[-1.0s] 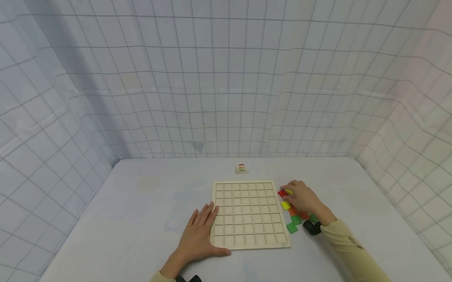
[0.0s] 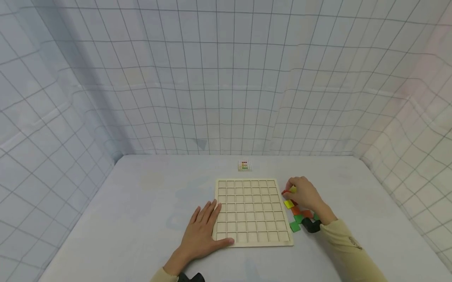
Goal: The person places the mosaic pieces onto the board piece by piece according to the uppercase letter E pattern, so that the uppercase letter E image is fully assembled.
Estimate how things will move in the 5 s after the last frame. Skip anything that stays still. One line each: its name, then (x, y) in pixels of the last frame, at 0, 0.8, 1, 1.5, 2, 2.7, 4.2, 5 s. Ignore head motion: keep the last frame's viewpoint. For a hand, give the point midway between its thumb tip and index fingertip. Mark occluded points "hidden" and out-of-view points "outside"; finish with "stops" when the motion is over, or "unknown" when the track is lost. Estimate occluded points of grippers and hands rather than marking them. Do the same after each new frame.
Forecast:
red square tile: (286, 192) (252, 190) (247, 190) (240, 190) stops
right hand: (278, 193) (246, 191) (240, 190) (233, 189) (232, 189) (246, 197) (288, 202) (287, 201)

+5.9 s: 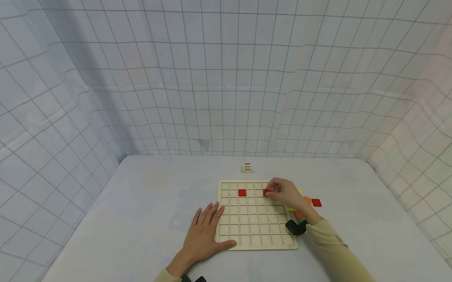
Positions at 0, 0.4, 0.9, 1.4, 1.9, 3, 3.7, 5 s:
red square tile: (267, 192) (253, 191) stops
red square tile: (316, 202) (316, 202) (316, 202) (316, 202) (316, 202) hidden (317, 203) (303, 198)
right hand: (259, 193) (247, 191) (245, 192) (246, 192) (246, 192) (297, 198) (309, 206) (294, 199)

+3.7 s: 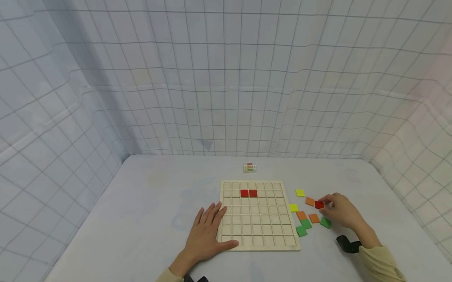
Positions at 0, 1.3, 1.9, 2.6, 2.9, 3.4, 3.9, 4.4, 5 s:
red square tile: (319, 204) (305, 198) (269, 193) (262, 192) stops
right hand: (312, 207) (296, 199) (263, 193) (256, 191) (257, 192) (258, 192) (261, 197) (282, 192) (293, 196)

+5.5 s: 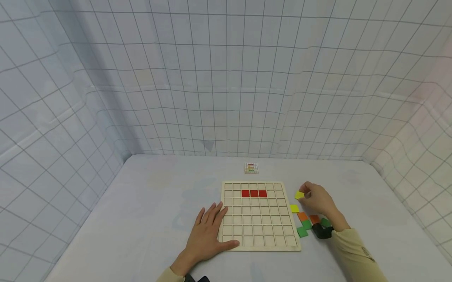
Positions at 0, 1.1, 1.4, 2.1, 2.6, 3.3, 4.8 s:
yellow square tile: (299, 195) (261, 202) (251, 202) (246, 201) stops
right hand: (293, 197) (256, 202) (246, 202) (240, 199) (241, 202) (254, 216) (298, 206)

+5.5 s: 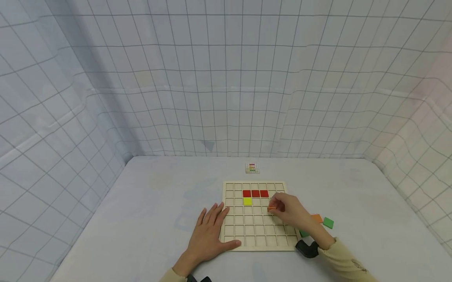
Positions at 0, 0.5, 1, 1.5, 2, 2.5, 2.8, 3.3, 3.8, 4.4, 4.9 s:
orange square tile: (272, 208) (251, 210) stops
orange square tile: (304, 215) (304, 215) (304, 215) (304, 215) (304, 215) (304, 214) (304, 214) (304, 213) (305, 208) (307, 207) (308, 203)
right hand: (262, 210) (243, 210) (241, 208) (242, 209) (245, 214) (275, 212) (293, 214) (298, 216) (298, 210) (298, 208) (297, 205)

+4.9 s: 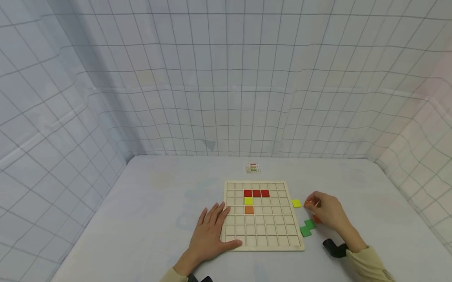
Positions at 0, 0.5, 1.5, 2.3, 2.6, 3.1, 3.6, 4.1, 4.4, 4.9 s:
orange square tile: (309, 204) (275, 207) (258, 210) stops
right hand: (298, 205) (266, 208) (252, 208) (255, 212) (260, 220) (294, 218) (308, 220) stops

